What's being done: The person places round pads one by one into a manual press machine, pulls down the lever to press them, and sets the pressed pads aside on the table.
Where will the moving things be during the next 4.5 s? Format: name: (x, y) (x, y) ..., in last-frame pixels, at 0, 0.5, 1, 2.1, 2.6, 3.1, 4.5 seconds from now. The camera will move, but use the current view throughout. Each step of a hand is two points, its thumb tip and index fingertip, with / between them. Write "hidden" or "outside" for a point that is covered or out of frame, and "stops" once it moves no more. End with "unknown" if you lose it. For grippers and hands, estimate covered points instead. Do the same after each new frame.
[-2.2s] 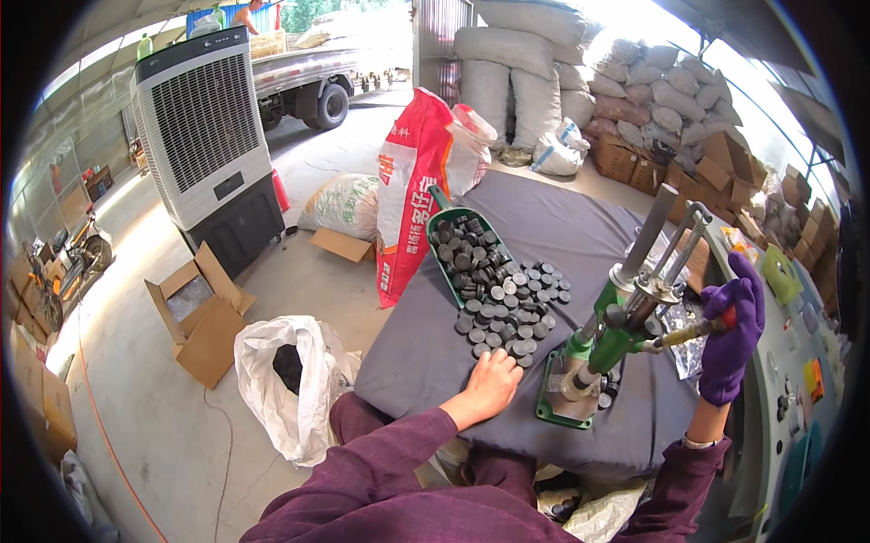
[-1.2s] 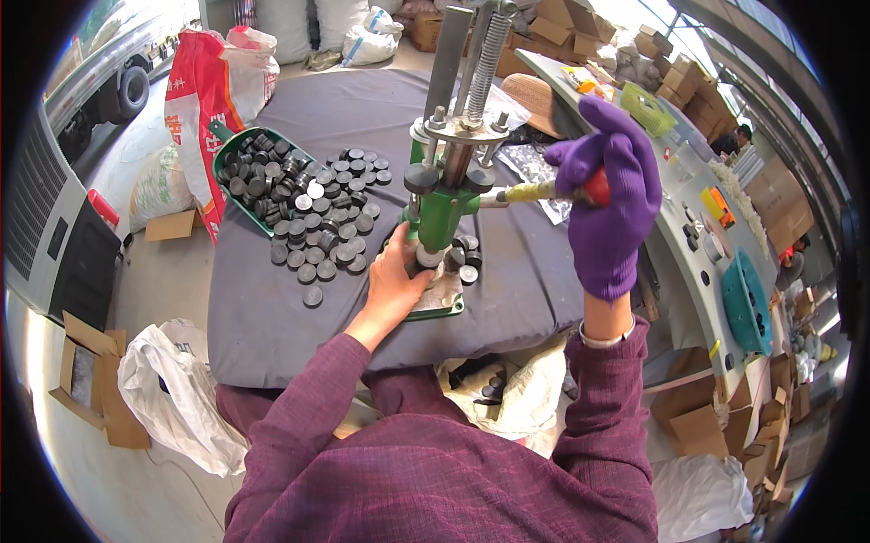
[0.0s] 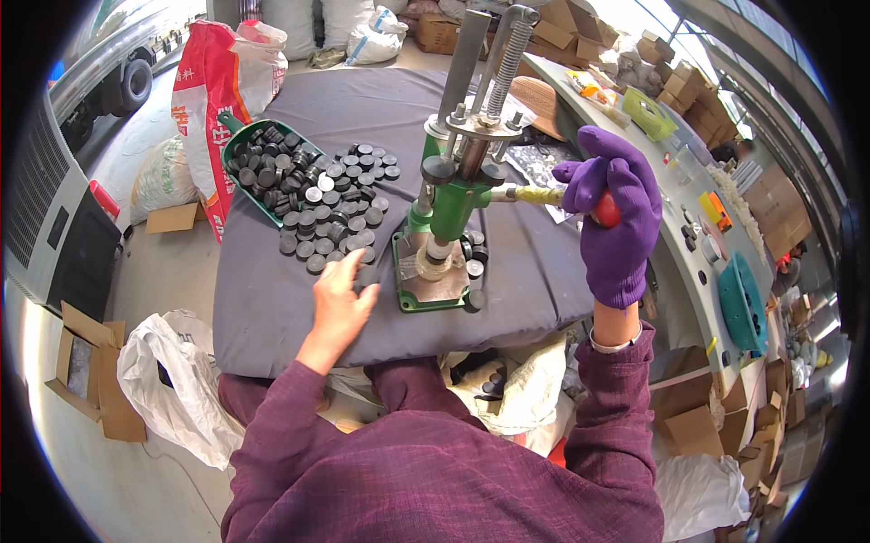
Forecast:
press lever with red knob: (546, 197) (549, 195) (526, 240) (547, 183) (548, 196) (521, 244) (532, 216)
round black pad: (356, 285) (427, 260) (433, 252) hidden hidden hidden hidden
left hand: (373, 288)/(363, 252) (437, 269)/(415, 218) (379, 269)/(384, 246) (426, 274)/(411, 221) (441, 266)/(412, 215) (372, 262)/(370, 233) (435, 269)/(409, 217)
right hand: (619, 167)/(585, 136) (621, 171)/(587, 140) (538, 322)/(525, 305) (616, 133)/(573, 105) (625, 177)/(582, 146) (536, 319)/(519, 304) (592, 259)/(560, 236)

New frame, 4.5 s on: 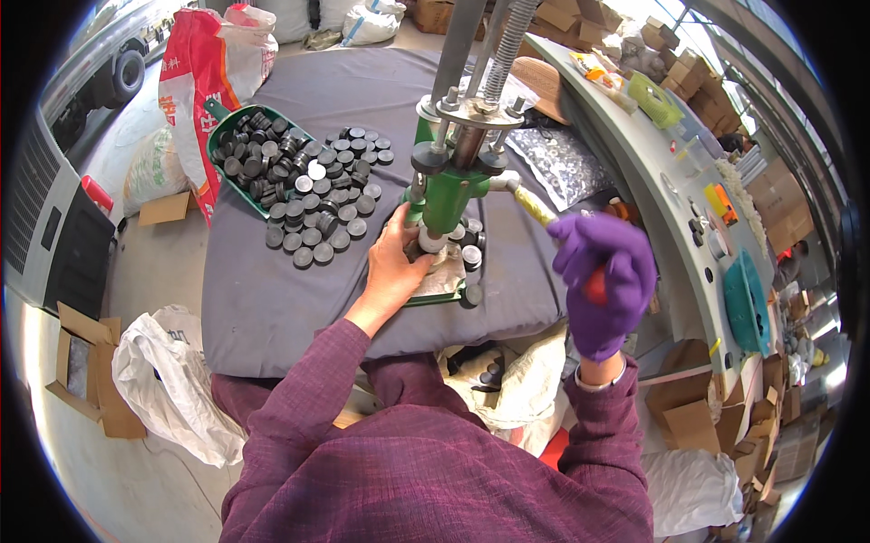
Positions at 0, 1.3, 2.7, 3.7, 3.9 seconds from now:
press lever with red knob: (542, 213) (554, 194) (538, 220) (551, 202) (537, 229)
round black pad: hidden hidden (331, 229) (418, 249) (419, 250)
left hand: (433, 260)/(405, 204) (366, 258)/(370, 231) (348, 264)/(349, 253) (427, 258)/(409, 209) (427, 259)/(406, 209)
right hand: (606, 265)/(573, 238) (638, 175)/(586, 135) (597, 272)/(565, 245) (638, 208)/(588, 170) (588, 300)/(554, 272)

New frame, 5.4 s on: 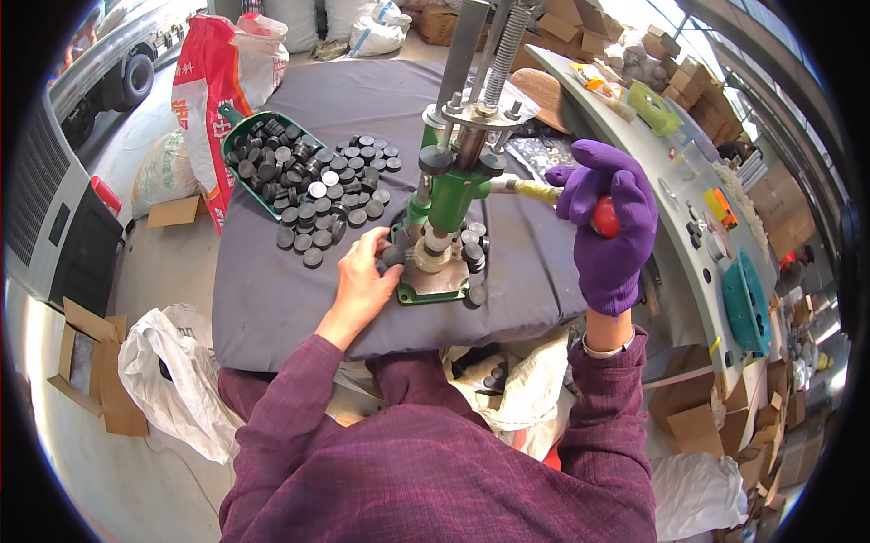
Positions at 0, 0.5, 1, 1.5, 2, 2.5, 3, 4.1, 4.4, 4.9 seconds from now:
press lever with red knob: (546, 194) (538, 208) (523, 237) (542, 199) (538, 203) (519, 235) (534, 207) (530, 212) (521, 233) (532, 209)
round black pad: (393, 257) (425, 248) (429, 249) (429, 249) hidden hidden hidden hidden hidden hidden
round black pad: (313, 257) (313, 257) (324, 263) (336, 269) (424, 251) (430, 248) (430, 248) hidden hidden hidden
round black pad: hidden hidden hidden hidden hidden hidden (348, 263) (416, 252) (430, 250) (430, 250)
round black pad: hidden hidden hidden hidden hidden hidden hidden (330, 246) (330, 246) (354, 268)
left hand: (397, 269)/(386, 233) (433, 262)/(407, 208) (351, 263)/(349, 237) (341, 280)/(336, 257) (424, 263)/(409, 214) (391, 253)/(388, 220) (348, 277)/(347, 258) (424, 260)/(408, 211) (388, 251)/(388, 213) (352, 282)/(358, 261)
right hand: (624, 180)/(574, 147) (612, 238)/(567, 214) (549, 306)/(529, 293) (622, 193)/(574, 161) (623, 219)/(574, 187) (544, 315)/(524, 302) (600, 227)/(566, 205) (600, 252)/(561, 232) (548, 315)/(525, 300) (595, 232)/(563, 209)

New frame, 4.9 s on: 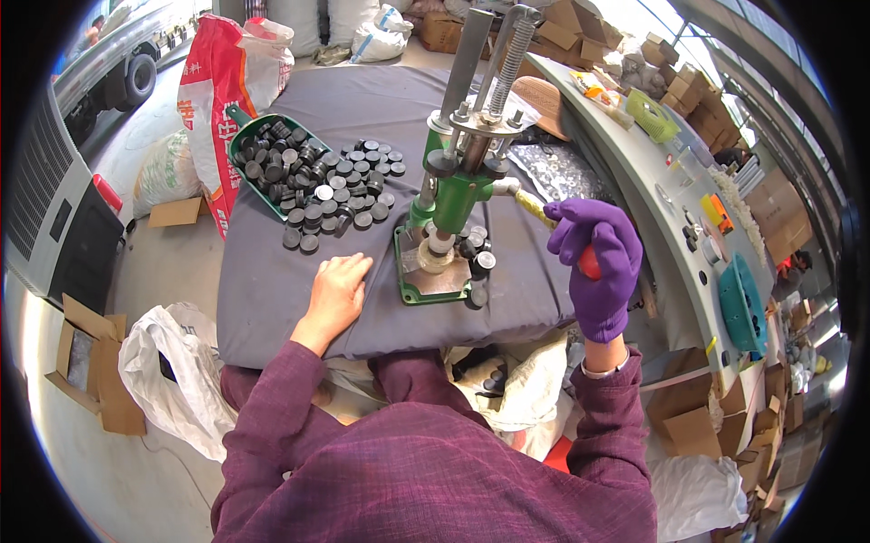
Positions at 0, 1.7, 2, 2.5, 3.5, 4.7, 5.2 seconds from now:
press lever with red knob: (540, 209) (532, 219) (544, 203) (546, 200) (532, 233) (556, 199) (545, 184)
round black pad: hidden hidden (350, 248) (421, 254) (437, 249) hidden hidden
left hand: (358, 280)/(365, 260) (358, 274)/(369, 256) (351, 264)/(347, 240) (417, 266)/(412, 223) (374, 253)/(376, 237) (360, 228)/(368, 217) (324, 235)/(307, 204)
right hand: (599, 232)/(569, 210) (579, 273)/(550, 256) (607, 210)/(571, 192) (618, 197)/(573, 173) (559, 293)/(538, 278) (611, 197)/(570, 178) (621, 149)/(572, 135)

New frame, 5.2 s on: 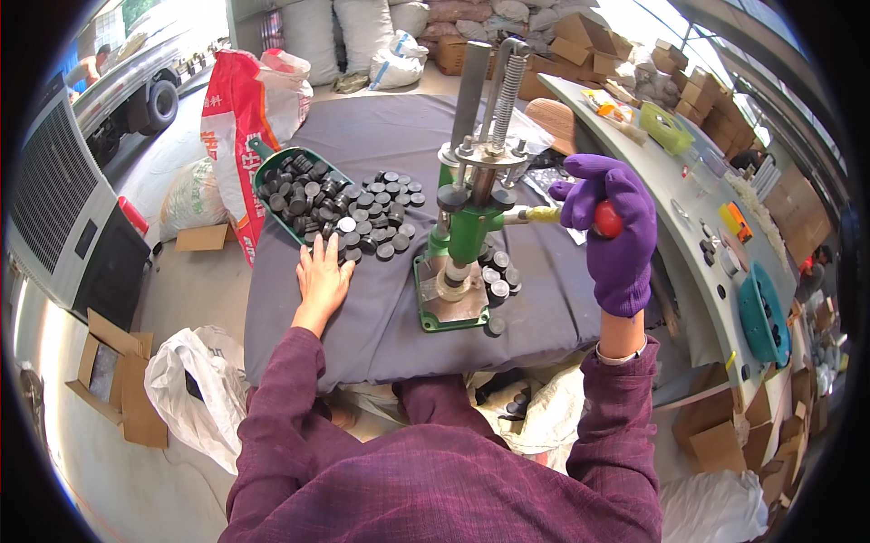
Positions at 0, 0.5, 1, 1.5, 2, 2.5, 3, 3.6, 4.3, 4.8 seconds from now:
press lever with red knob: (549, 214) (543, 210) (562, 211) (569, 214) (555, 212) (555, 219) (537, 262) (547, 236) (556, 221) (539, 256)
round black pad: hidden hidden hidden hidden (414, 287) (446, 278) (454, 275) (454, 275) hidden hidden
round black pad: hidden hidden hidden hidden hidden hidden hidden (357, 291) (447, 279) (455, 273)
left hand: (348, 265)/(331, 235) (334, 289)/(329, 272) (385, 296)/(379, 290) (385, 295)/(381, 285) (415, 302)/(401, 253) (455, 288)/(425, 235) (446, 291)/(425, 237) (360, 303)/(359, 286) (450, 291)/(434, 246) (414, 279)/(414, 244)
right hand: (621, 175)/(573, 164) (626, 182)/(580, 153) (623, 181)/(613, 147) (622, 181)/(617, 139) (628, 175)/(581, 158) (622, 193)/(577, 180) (578, 330)/(547, 316) (608, 242)/(572, 229) (621, 198)/(576, 181) (563, 337)/(544, 325)

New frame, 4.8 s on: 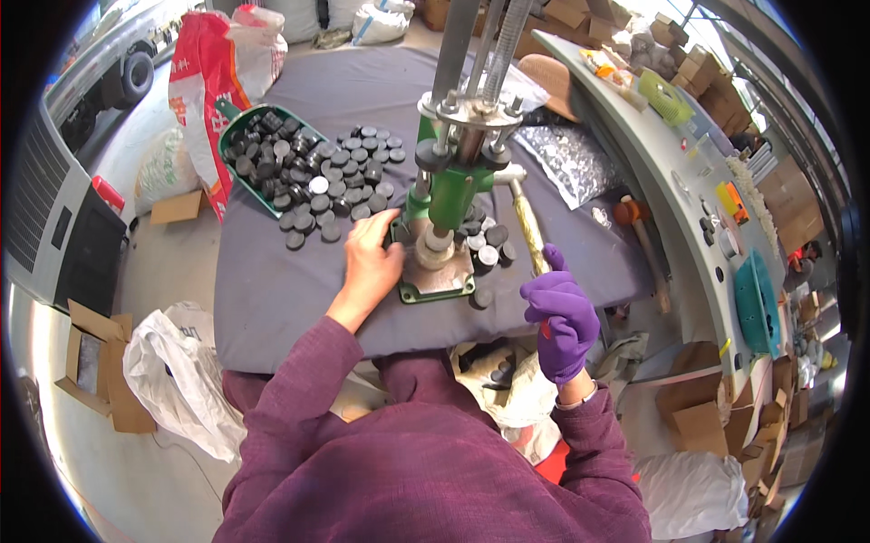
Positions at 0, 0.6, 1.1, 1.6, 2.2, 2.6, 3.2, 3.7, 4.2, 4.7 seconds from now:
press lever with red knob: (530, 231) (546, 201) (550, 197) (529, 237) (528, 241) (524, 232) (540, 253) (525, 233) (526, 240) (538, 232)
round black pad: hidden (335, 266) (420, 249) (432, 250) hidden hidden hidden hidden hidden hidden
left hand: (390, 250)/(389, 212) (341, 277)/(339, 250) (424, 261)/(406, 205) (416, 251)/(409, 202) (390, 218)/(387, 209) (358, 246)/(365, 225) (365, 249)/(367, 232) (351, 269)/(359, 253) (337, 280)/(342, 264) (361, 277)/(358, 245)
right hand: (555, 322)/(535, 308) (613, 203)/(575, 179) (627, 186)/(579, 159) (561, 321)/(537, 304) (558, 322)/(533, 305) (555, 314)/(533, 299) (554, 330)/(538, 315) (513, 321)/(501, 297) (512, 326)/(503, 304) (555, 306)/(535, 287)

